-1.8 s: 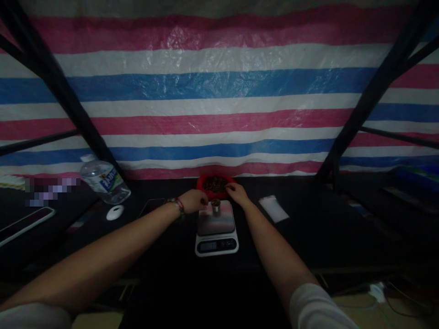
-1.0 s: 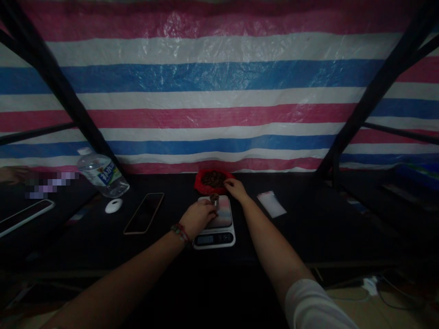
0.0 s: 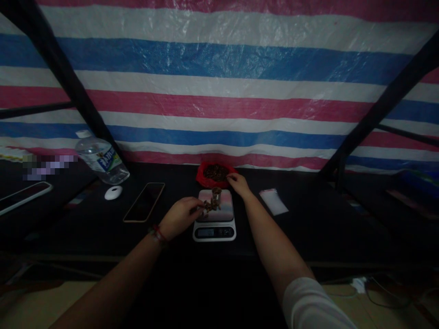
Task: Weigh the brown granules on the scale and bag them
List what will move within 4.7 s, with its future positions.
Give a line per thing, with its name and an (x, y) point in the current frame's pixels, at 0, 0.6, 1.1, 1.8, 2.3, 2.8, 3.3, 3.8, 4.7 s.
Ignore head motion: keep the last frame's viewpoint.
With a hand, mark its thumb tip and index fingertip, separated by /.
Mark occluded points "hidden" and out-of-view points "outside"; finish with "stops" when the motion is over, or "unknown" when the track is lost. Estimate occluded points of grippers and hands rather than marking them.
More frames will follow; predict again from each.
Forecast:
small clear zip bag: (274, 202) (274, 202) (274, 202) (274, 202) (274, 202) (269, 198) (264, 195) (208, 177) (202, 192)
left hand: (202, 209)/(205, 207) (211, 190)/(217, 190) (218, 205)/(220, 208) (220, 207)/(219, 210) (203, 178)/(204, 180) (205, 182)/(210, 179) (203, 181)/(207, 183) (201, 182)/(205, 173) (204, 182)/(205, 186)
right hand: (228, 178)/(225, 177) (228, 178)/(225, 177) (228, 178)/(226, 177) (228, 178)/(226, 177) (234, 175)/(230, 173) (258, 196)/(264, 195) (266, 198)/(268, 201) (216, 175)/(210, 175) (203, 188)/(201, 180)

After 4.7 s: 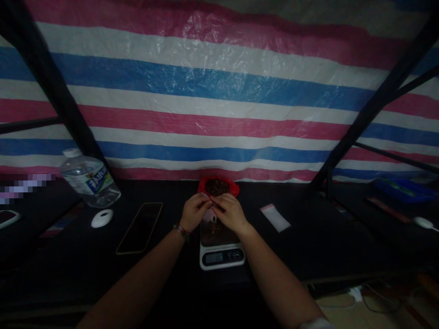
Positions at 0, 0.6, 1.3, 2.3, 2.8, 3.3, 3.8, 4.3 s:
small clear plastic cup: hidden hidden hidden hidden hidden (222, 212) (222, 201) (221, 201)
small clear zip bag: (209, 212) (212, 215) (212, 211) (207, 211) (207, 212) (203, 204) (209, 209) (211, 208)
left hand: (211, 201)/(211, 205) (211, 205)/(211, 210) (212, 206)/(211, 210) (211, 217)/(215, 195) (212, 221)/(214, 199) (209, 210)/(207, 194) (217, 216)/(215, 198) (217, 215)/(215, 200)
right hand: (211, 207)/(207, 199) (215, 204)/(214, 207) (216, 205)/(207, 201) (211, 209)/(208, 209) (210, 215)/(207, 206) (223, 220)/(219, 201) (221, 209)/(221, 193) (220, 208)/(219, 195)

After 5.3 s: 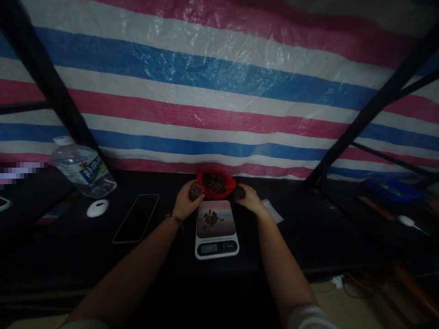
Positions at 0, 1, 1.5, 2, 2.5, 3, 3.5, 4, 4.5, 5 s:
small clear zip bag: (197, 192) (202, 198) (206, 204) (205, 203) (200, 199) (207, 204) (205, 203) (206, 205) (199, 200) (201, 203)
left hand: (202, 195)/(197, 181) (206, 199)/(206, 186) (211, 208)/(213, 193) (211, 206)/(213, 192) (206, 203)/(206, 188) (211, 210)/(213, 193) (209, 206)/(212, 191) (211, 210)/(213, 194) (204, 200)/(206, 188) (205, 201)/(207, 190)
right hand: (238, 199)/(237, 188) (215, 215)/(209, 215) (211, 200)/(207, 198) (212, 199)/(205, 198) (221, 206)/(218, 206) (217, 204)/(214, 203) (220, 218)/(217, 219) (210, 203)/(208, 203) (205, 235)/(199, 223) (209, 218)/(206, 220)

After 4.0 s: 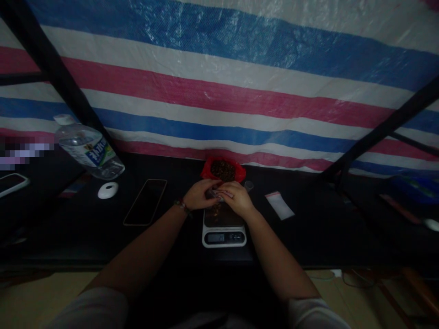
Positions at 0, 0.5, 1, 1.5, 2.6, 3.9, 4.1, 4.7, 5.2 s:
small clear zip bag: (213, 195) (207, 189) (208, 192) (206, 189) (210, 196) (204, 192) (205, 192) (203, 193) (208, 195)
left hand: (219, 199)/(222, 183) (212, 189)/(214, 177) (213, 190)/(215, 179) (210, 190)/(210, 178) (212, 198)/(217, 184) (209, 193)/(211, 178) (209, 193)/(211, 178) (209, 194)/(211, 179) (210, 197)/(214, 182)
right hand: (219, 193)/(216, 192) (212, 225)/(206, 212) (216, 208)/(213, 209) (218, 206)/(215, 206) (223, 205)/(219, 205) (211, 210)/(209, 211) (218, 205)/(216, 203) (217, 209)/(212, 210) (217, 197)/(212, 195)

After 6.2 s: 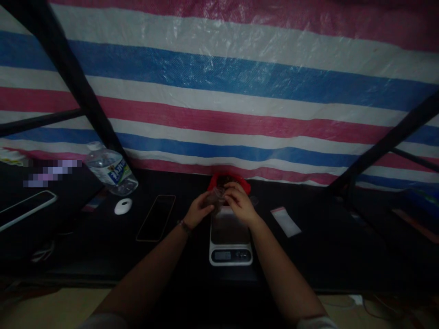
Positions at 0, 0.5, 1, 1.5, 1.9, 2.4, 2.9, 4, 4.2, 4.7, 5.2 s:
small clear zip bag: (217, 200) (223, 205) (224, 208) (225, 211) (226, 211) (226, 217) (226, 216) (226, 212) (260, 198) (269, 196) (271, 197)
portion of brown granules: (217, 202) (223, 209) (223, 212) (224, 215) (226, 216) (225, 222) (225, 221) (225, 218) (258, 206) hidden hidden
left hand: (214, 207)/(213, 191) (223, 214)/(223, 203) (223, 212)/(224, 202) (215, 200)/(214, 201) (217, 202)/(216, 204) (221, 205)/(220, 207) (220, 205)/(220, 206) (219, 207)/(219, 209) (224, 206)/(226, 206) (233, 192)/(235, 191) (230, 191)/(231, 188)
right hand: (227, 196)/(223, 197) (226, 201)/(224, 200) (227, 200)/(226, 201) (227, 200)/(226, 201) (228, 199)/(228, 200) (224, 204)/(222, 204) (223, 203)/(222, 204) (230, 211)/(229, 208) (261, 200)/(261, 197) (266, 196)/(266, 191) (255, 209)/(256, 194)

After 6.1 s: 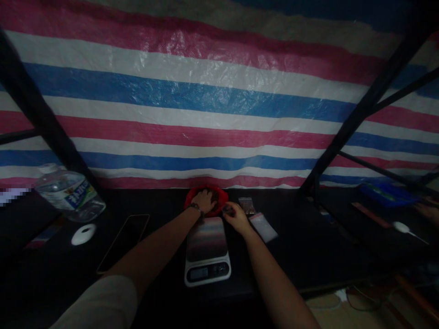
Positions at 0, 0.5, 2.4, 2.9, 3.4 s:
small clear plastic cup: (228, 210) (229, 210) (209, 197) stops
left hand: (216, 202)/(212, 196) (211, 197)/(210, 197) (203, 182)/(208, 186) unknown
right hand: (225, 215)/(225, 203) (226, 213)/(226, 204) (206, 202)/(207, 195) stops

